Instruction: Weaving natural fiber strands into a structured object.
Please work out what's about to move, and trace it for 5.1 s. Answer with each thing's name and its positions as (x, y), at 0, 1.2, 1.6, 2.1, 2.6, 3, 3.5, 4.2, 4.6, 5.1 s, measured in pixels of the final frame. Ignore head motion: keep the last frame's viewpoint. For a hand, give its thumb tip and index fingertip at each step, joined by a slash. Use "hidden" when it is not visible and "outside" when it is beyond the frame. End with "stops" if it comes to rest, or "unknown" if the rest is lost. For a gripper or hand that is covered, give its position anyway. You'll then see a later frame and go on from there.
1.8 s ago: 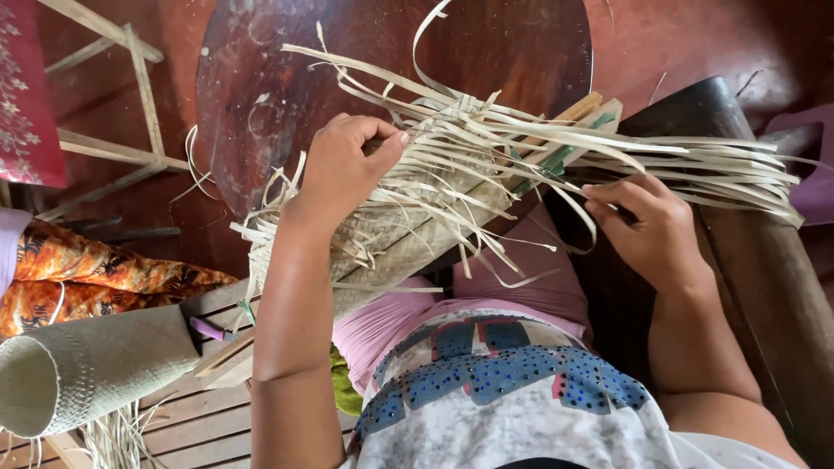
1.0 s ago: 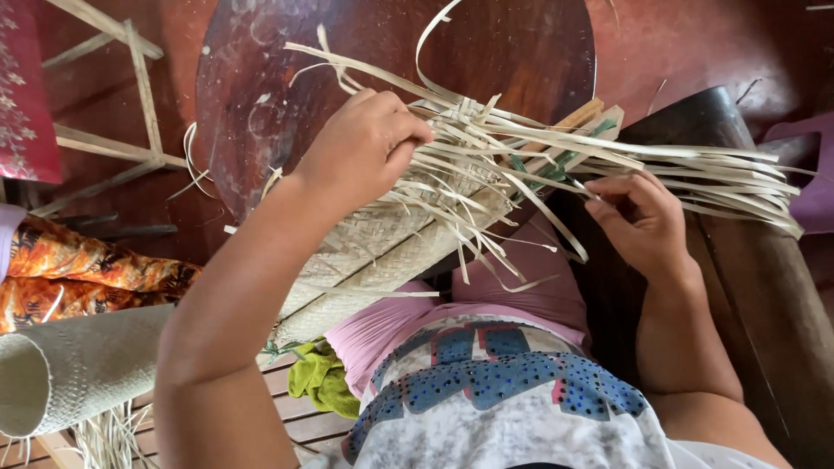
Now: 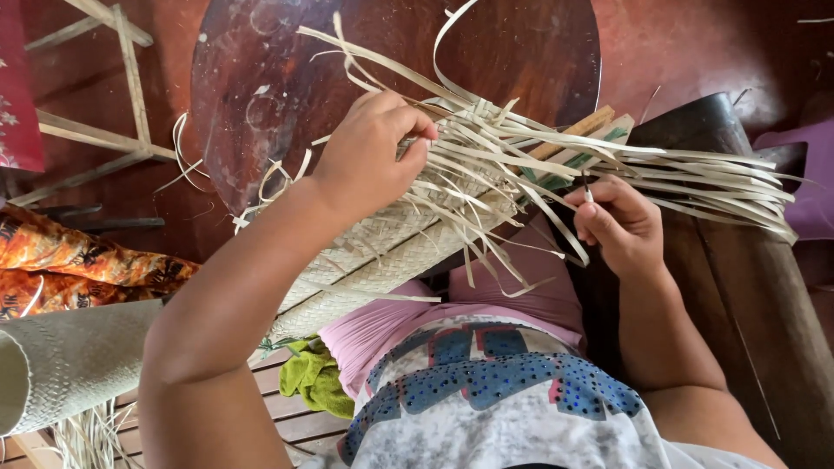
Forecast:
partly woven straw bag with wooden clamp sticks: (400, 221) (391, 218) (395, 220) (401, 226) (386, 222) (372, 220) (388, 226) (397, 206) (389, 196) (392, 196)
thin metal weaving tool: (588, 193) (530, 150) (561, 153) (593, 146) (586, 157) (597, 193) (600, 198) (494, 160) stops
left hand: (423, 146)/(424, 139) (384, 118)/(364, 138) (406, 135)/(401, 156) (404, 140)/(381, 109) (461, 238)/(465, 227) (458, 241)/(461, 231) (398, 125)/(397, 162) (396, 155)/(403, 162) (398, 146)/(406, 146) (387, 151)/(405, 158)
right hand: (583, 205)/(574, 197) (509, 151)/(521, 146) (514, 161)/(535, 165) (550, 151)/(551, 154) (539, 156)/(556, 165) (552, 181)/(572, 192) (560, 186)/(568, 198) (477, 154)/(472, 141) (457, 165)/(467, 156) (463, 158)/(468, 153)

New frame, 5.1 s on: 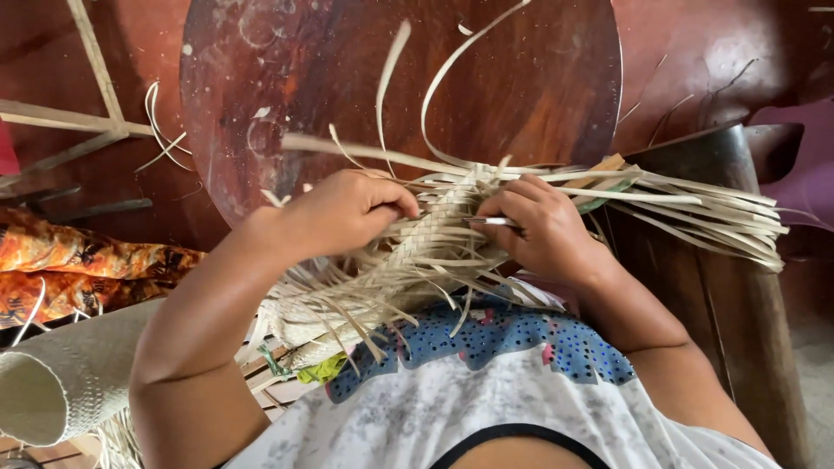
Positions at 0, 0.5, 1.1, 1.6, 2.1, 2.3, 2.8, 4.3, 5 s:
thin metal weaving tool: (498, 221) (501, 222) (504, 231) (503, 236) (506, 235) (508, 235) (497, 232) (503, 225) (474, 218)
left hand: (397, 215)/(415, 221) (429, 221)/(422, 227) (429, 224)/(419, 230) (423, 224)/(422, 221) (440, 238)/(417, 229) (443, 232)/(422, 234) (442, 228)/(429, 222) (432, 214)/(426, 220) (401, 230)/(416, 241)
right hand: (473, 220)/(478, 214) (469, 223)/(472, 213) (476, 221)/(484, 223) (473, 231)/(479, 223) (474, 231)/(479, 226) (477, 232)/(484, 225) (475, 214)/(480, 205) (485, 219)/(487, 210) (463, 220)/(461, 203)

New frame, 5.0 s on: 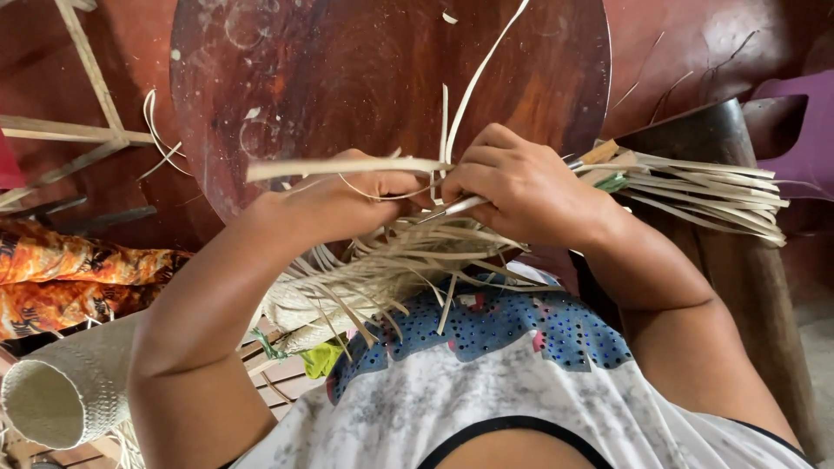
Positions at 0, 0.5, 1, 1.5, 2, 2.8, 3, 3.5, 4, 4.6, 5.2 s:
partly woven straw bag with wooden clamp sticks: (401, 254) (400, 260) (406, 258) (419, 253) (424, 256) (421, 251) (419, 251) (408, 244) (405, 247) (398, 259) (401, 256)
thin metal weaving tool: (465, 205) (468, 206) (483, 210) (504, 229) (529, 251) (576, 231) (573, 225) (563, 198) hidden hidden hidden
left hand: (392, 219)/(408, 230) (429, 223)/(422, 208) (436, 213)/(412, 213) (437, 202)/(434, 200) (459, 206)/(435, 202) (438, 211)/(434, 212) (441, 201)/(438, 211) (429, 188)/(428, 199) (434, 209)/(442, 211) (412, 226)/(435, 214) (396, 291)/(411, 274)
right hand: (454, 207)/(451, 190) (450, 209)/(448, 195) (450, 206)/(447, 196) (481, 206)/(485, 195) (470, 251)/(478, 244) (511, 215)/(510, 209) (511, 212)/(508, 207) (497, 193)/(489, 191) (481, 208)/(475, 202) (471, 208)/(476, 191) (472, 211)/(472, 195)

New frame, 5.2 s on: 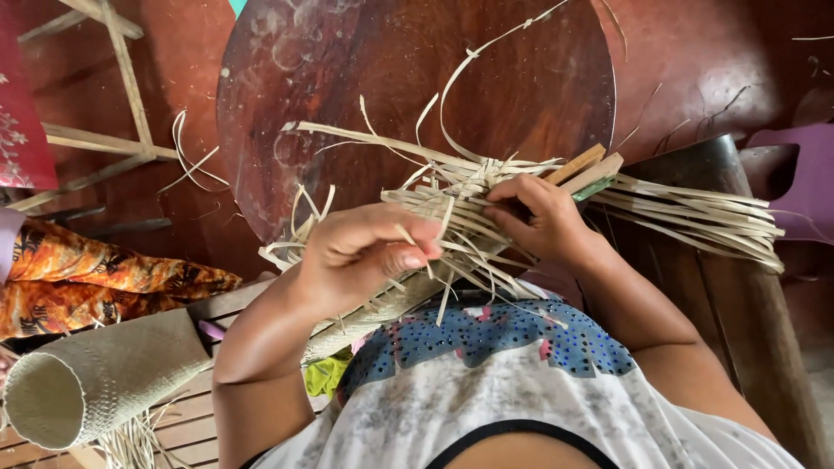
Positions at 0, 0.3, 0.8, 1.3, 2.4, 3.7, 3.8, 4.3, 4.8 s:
left hand: (426, 257)/(442, 239) (423, 257)/(435, 236) (428, 214)/(426, 216) (424, 200)/(413, 206) (435, 200)/(436, 192) (427, 219)/(443, 201) (443, 209)/(444, 184) (447, 199)/(428, 208) (436, 203)/(428, 197)
right hand: (488, 211)/(489, 195) (488, 209)/(491, 194) (486, 209)/(485, 195) (487, 208)/(484, 194) (484, 206)/(482, 195) (502, 214)/(484, 195) (500, 214)/(483, 197) (500, 213)/(483, 198) (518, 216)/(501, 197)

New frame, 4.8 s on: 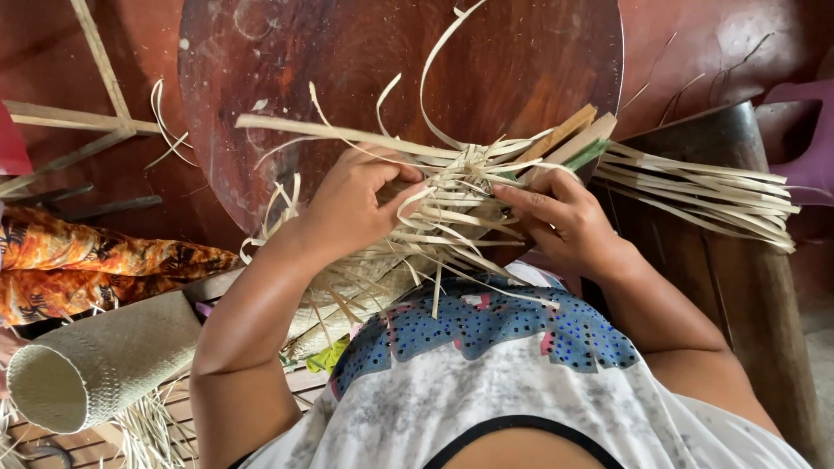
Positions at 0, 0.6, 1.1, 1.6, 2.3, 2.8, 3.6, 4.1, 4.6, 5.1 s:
thin metal weaving tool: hidden hidden hidden (619, 218) (666, 218) (729, 177) (505, 196) (499, 195) (488, 194) (489, 199)
left hand: (421, 196)/(413, 188) (456, 240)/(438, 207) (398, 188)/(402, 190) (415, 202)/(417, 169) (418, 195)/(416, 176) (427, 190)/(412, 189) (405, 185)/(398, 200) (394, 198)/(400, 196) (408, 208)/(399, 191) (414, 201)/(410, 201)
right hand: (511, 206)/(493, 187) (515, 207)/(497, 190) (526, 209)/(510, 193) (579, 207)/(563, 191) (624, 212)/(601, 199) (705, 181)/(697, 174) (469, 184)/(478, 181) (458, 190)/(462, 179) (446, 189)/(447, 175) (453, 187)/(456, 182)

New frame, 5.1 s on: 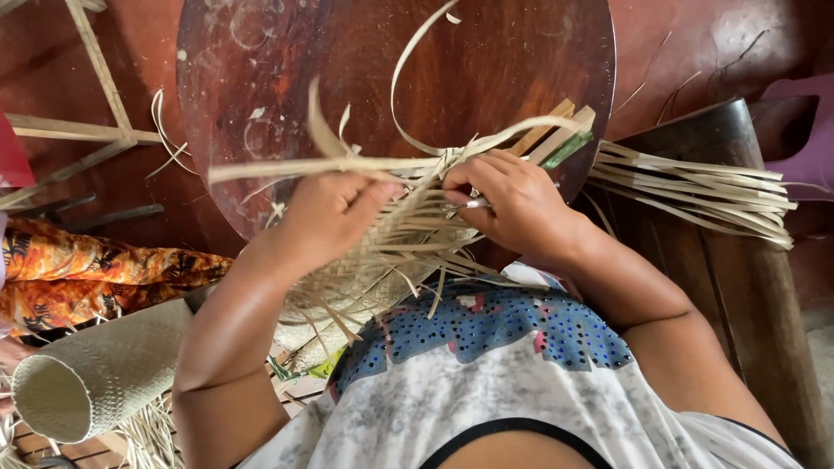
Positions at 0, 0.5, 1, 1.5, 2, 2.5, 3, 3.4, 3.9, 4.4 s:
thin metal weaving tool: (482, 203) (488, 201) (486, 199) (489, 200) (498, 204) (508, 247) (556, 209) (559, 209) (562, 196) hidden
left hand: (408, 207)/(405, 208) (392, 202)/(404, 186) (404, 199)/(401, 187) (403, 195)/(392, 201) (412, 187)/(402, 189) (440, 194)/(423, 186) (429, 195)/(423, 208) (427, 184)/(422, 193) (429, 184)/(423, 183) (428, 191)/(430, 187)
right hand: (446, 192)/(450, 188) (446, 193)/(450, 187) (440, 193)/(446, 186) (449, 189)/(455, 186) (465, 194)/(474, 187) (449, 272)/(444, 243) (482, 202)/(483, 196) (486, 200)/(476, 196) (487, 191)/(469, 192) (462, 196)/(458, 193)

